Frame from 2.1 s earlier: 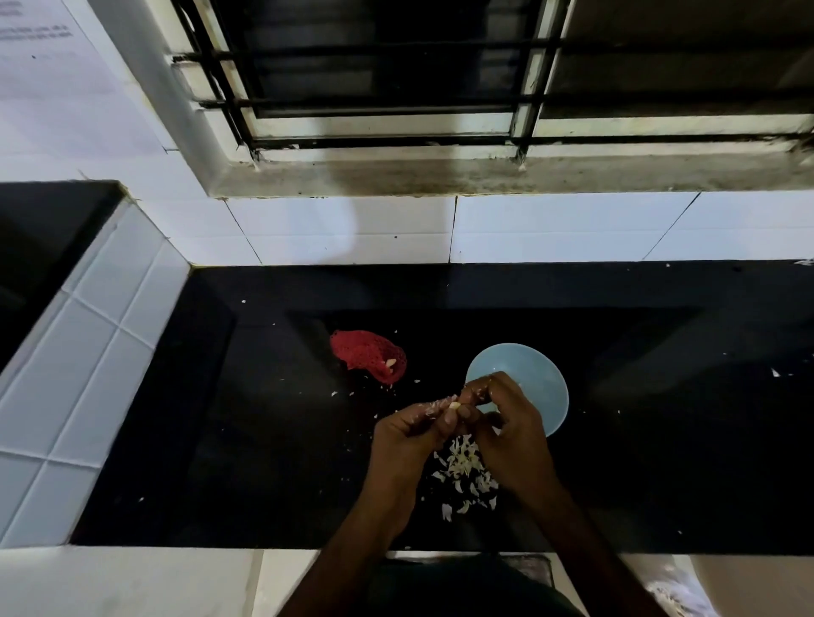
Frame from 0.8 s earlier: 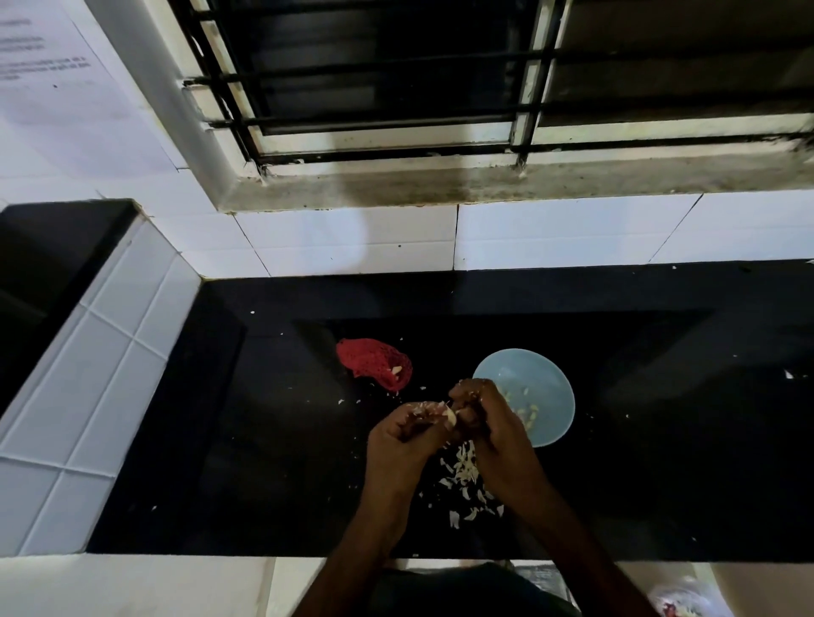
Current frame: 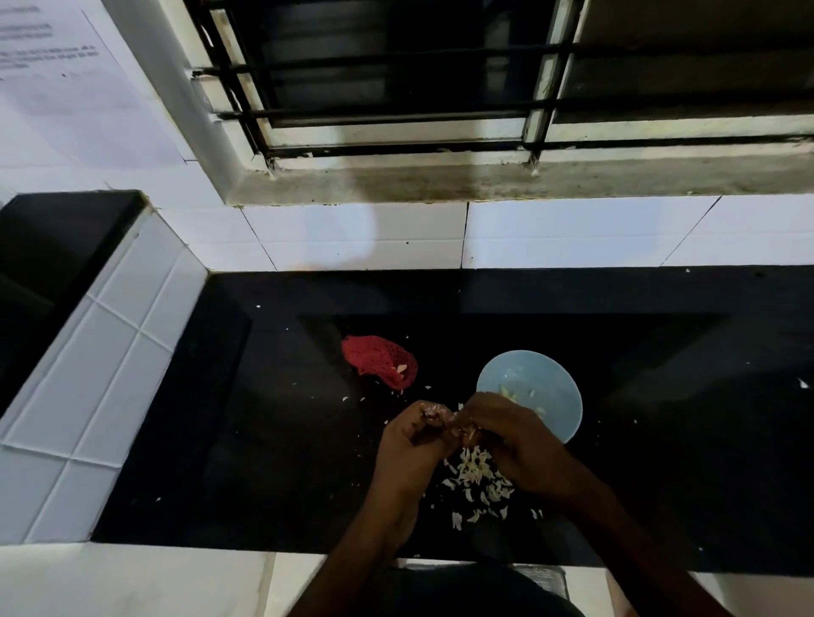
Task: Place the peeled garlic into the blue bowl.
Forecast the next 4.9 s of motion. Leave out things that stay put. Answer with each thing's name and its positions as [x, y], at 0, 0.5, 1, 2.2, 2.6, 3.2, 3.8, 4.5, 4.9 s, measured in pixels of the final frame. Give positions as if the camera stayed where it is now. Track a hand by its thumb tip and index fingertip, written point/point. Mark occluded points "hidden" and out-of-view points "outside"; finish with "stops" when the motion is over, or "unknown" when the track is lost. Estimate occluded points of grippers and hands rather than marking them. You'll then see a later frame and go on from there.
small garlic clove: [455, 422] [461, 414] [466, 416] [466, 420] [462, 416] [463, 410] [463, 410] [457, 421] [448, 438]
left hand: [463, 440]/[463, 428] [455, 419]/[448, 399] [462, 426]/[468, 406] [460, 415]/[470, 432] [455, 412]/[463, 423] [458, 407]/[468, 414] [463, 413]/[480, 416] [447, 413]/[463, 426] [442, 441]/[438, 431]
right hand: [474, 424]/[458, 417] [464, 413]/[465, 404] [484, 411]/[477, 407] [466, 416]/[487, 432] [467, 421]/[472, 414] [475, 410]/[474, 407] [487, 413]/[477, 409] [485, 414]/[480, 413] [476, 442]/[468, 434]

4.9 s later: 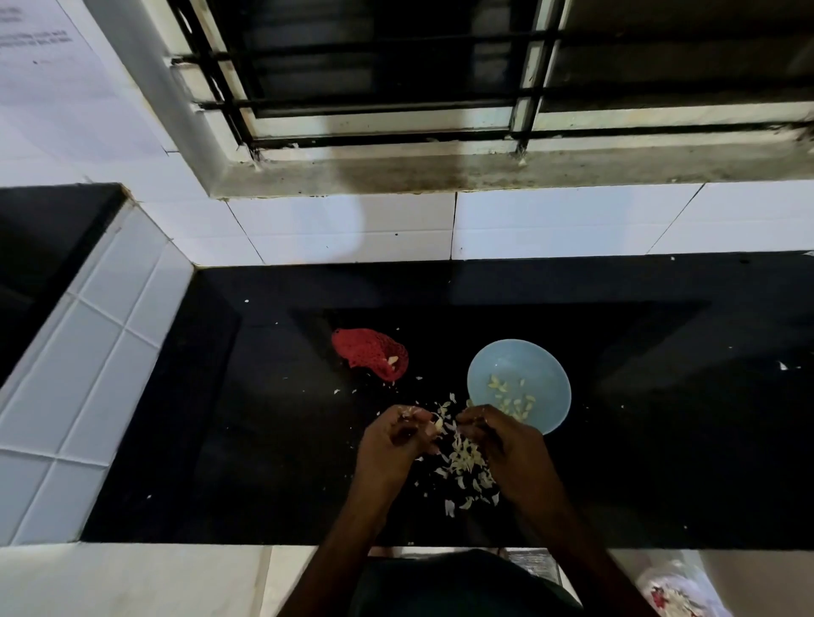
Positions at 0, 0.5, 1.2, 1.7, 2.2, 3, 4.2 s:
small garlic clove: [439, 426] [443, 428] [449, 429] [505, 426] [542, 400] hidden hidden
pale garlic clove: [392, 360] [392, 360] [392, 360] [392, 360] [392, 360] hidden [429, 429]
left hand: [433, 429]/[429, 420] [435, 432]/[430, 421] [445, 437]/[436, 426] [434, 433]/[437, 425] [439, 438]/[443, 426] [413, 437]/[416, 434] [402, 442]/[405, 446]
right hand: [467, 430]/[459, 422] [467, 433]/[460, 434] [455, 434]/[464, 424] [487, 428]/[495, 431] [528, 399]/[529, 402] [390, 363]/[387, 354] [447, 446]/[438, 442]

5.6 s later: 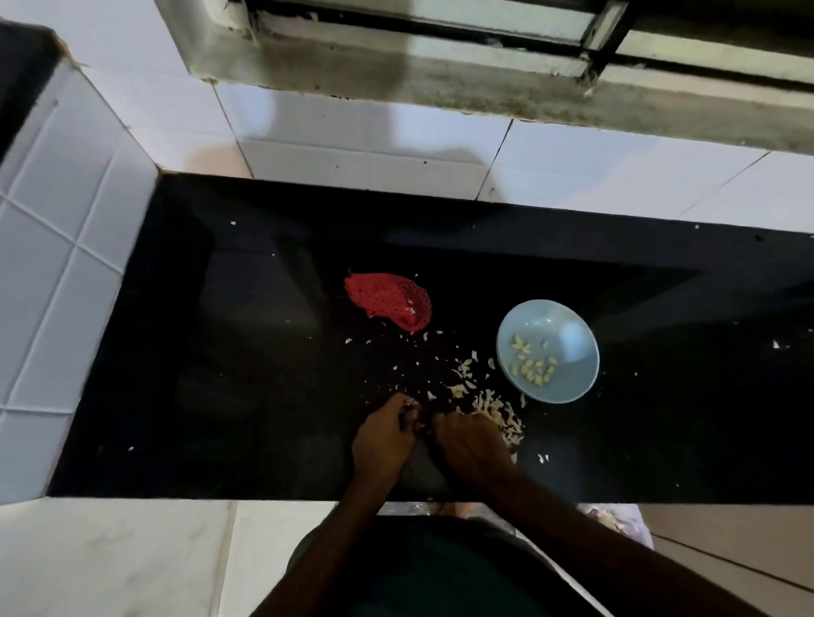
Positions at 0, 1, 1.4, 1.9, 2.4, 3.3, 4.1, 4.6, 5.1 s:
pale garlic clove: hidden [481, 383] [499, 393] [529, 395] [544, 383] [526, 386] [512, 402] [534, 388] [532, 382]
left hand: [411, 411]/[410, 408] [477, 390]/[481, 386] [494, 391]/[500, 401] [531, 388]/[526, 388] [542, 391]/[536, 381] [517, 387]/[524, 383] [486, 391]/[502, 408] [503, 379]/[515, 399] [515, 390]/[511, 377]
right hand: [447, 449]/[452, 444] [492, 376]/[474, 403] [504, 399]/[506, 385] [528, 387]/[522, 377] [549, 388]/[546, 381] [530, 378]/[529, 376] [504, 400]/[511, 393] [535, 377]/[524, 382] [535, 378]/[522, 392]

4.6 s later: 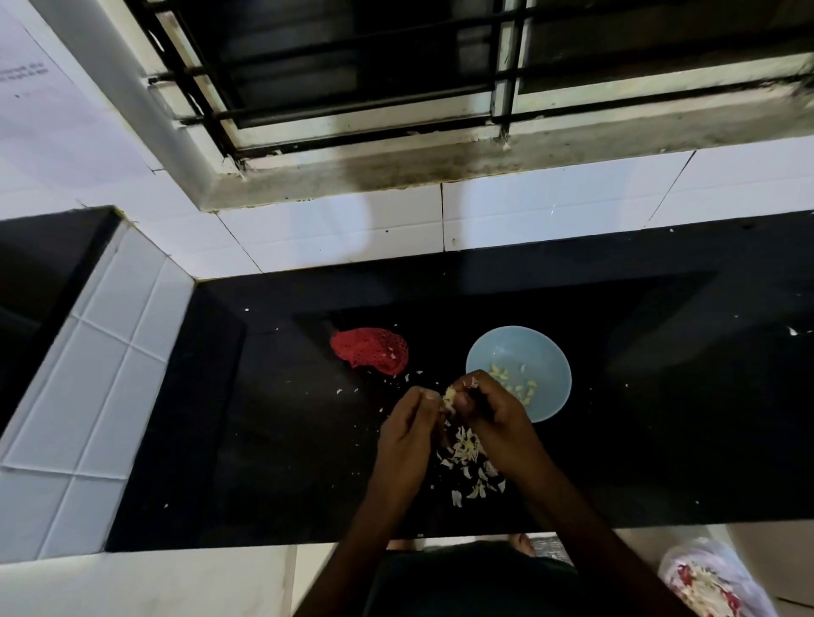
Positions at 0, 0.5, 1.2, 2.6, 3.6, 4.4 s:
left hand: [432, 396]/[446, 413] [443, 405]/[441, 394] [457, 426]/[454, 425] [429, 401]/[437, 395] [444, 406]/[455, 410] [439, 405]/[448, 405]
right hand: [454, 390]/[451, 397] [451, 389]/[451, 406] [451, 419]/[454, 410] [458, 393]/[456, 395] [480, 413]/[451, 405] [446, 417]/[458, 417]

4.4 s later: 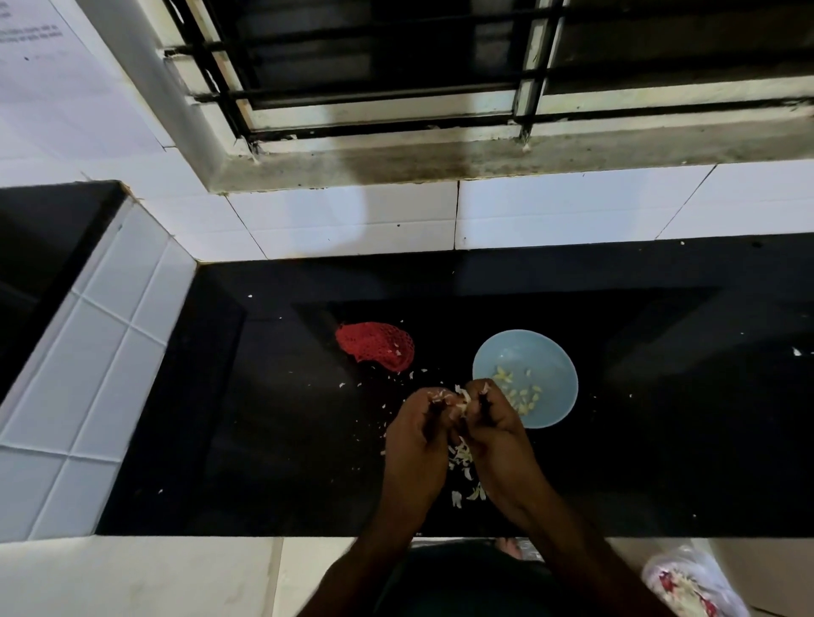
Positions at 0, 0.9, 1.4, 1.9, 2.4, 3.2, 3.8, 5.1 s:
pale garlic clove: [460, 401] [439, 412] [450, 414] [446, 417] [447, 416] [439, 423] [451, 422] hidden
left hand: [450, 407]/[460, 407] [439, 416]/[436, 401] [452, 419]/[429, 387] [440, 420]/[431, 402] [446, 416]/[451, 411] [434, 418]/[430, 412] [448, 427]/[441, 417] [461, 433]/[457, 448]
right hand: [457, 420]/[469, 420] [467, 425]/[469, 420] [456, 414]/[455, 413] [459, 407]/[459, 415] [448, 412]/[452, 423] [474, 425]/[475, 422] [454, 426]/[457, 422] [524, 438]/[524, 414]

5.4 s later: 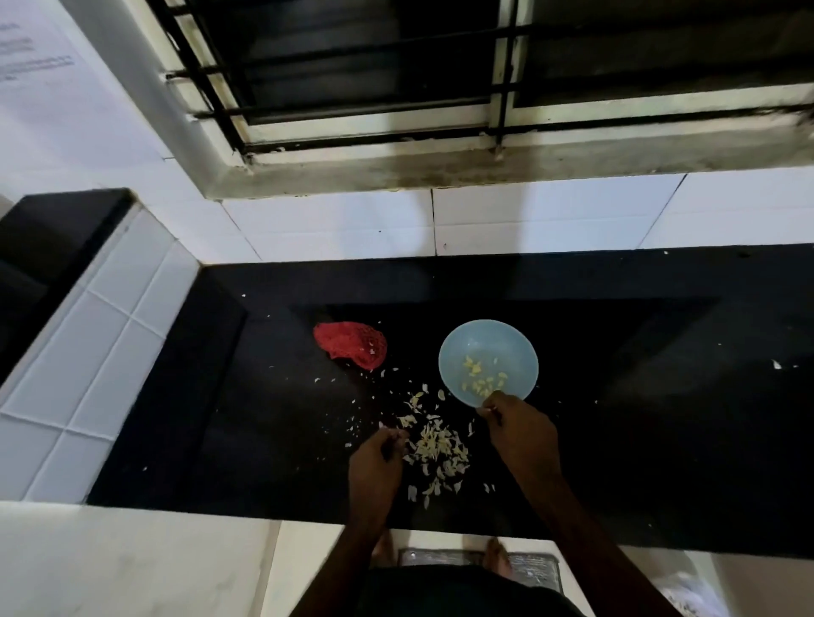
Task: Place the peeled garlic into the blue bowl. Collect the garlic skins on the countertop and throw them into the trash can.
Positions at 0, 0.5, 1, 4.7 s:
garlic skins: [436, 448] [430, 450] [439, 445] [462, 458]
left hand: [402, 441]/[406, 436] [358, 455]/[359, 443] [339, 466]/[342, 456] [397, 524]/[365, 518]
right hand: [484, 409]/[489, 413] [426, 404]/[405, 375] [401, 437]/[368, 405] [310, 390]/[303, 387]

